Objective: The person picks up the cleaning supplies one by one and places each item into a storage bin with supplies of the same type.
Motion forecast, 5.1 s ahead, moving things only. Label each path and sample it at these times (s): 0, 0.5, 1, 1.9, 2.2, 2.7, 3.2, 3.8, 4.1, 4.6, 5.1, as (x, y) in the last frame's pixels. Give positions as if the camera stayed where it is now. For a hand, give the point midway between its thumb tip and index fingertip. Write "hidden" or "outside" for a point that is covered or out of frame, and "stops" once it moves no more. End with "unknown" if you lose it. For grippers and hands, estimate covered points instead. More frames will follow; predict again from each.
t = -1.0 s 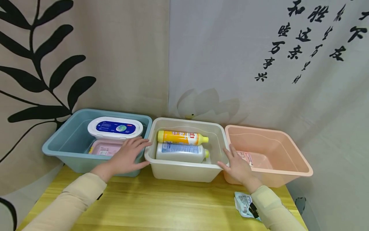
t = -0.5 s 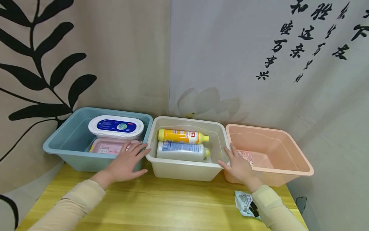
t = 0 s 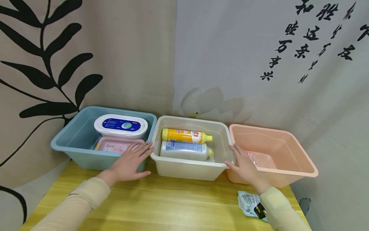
light blue refill pouch: (251, 205) (251, 205) (251, 205) (251, 205) (251, 205) (258, 202) (260, 202) (261, 204) (260, 204) (261, 205) (264, 197)
right hand: (223, 153) (229, 165) (241, 186) (240, 203) (240, 205) (239, 203) (239, 201) (239, 200) (239, 201) (241, 201) (243, 196)

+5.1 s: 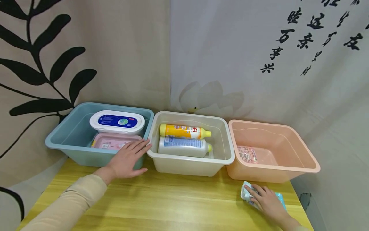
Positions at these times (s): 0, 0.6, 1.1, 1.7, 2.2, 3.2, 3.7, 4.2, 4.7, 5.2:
light blue refill pouch: (262, 197) (267, 195) (270, 187) (272, 178) (272, 168) (269, 155) (267, 148) (261, 143) (254, 142) (255, 143)
right hand: (242, 193) (247, 193) (251, 187) (253, 179) (254, 168) (250, 152) (250, 144) (244, 140) (246, 135) (248, 130)

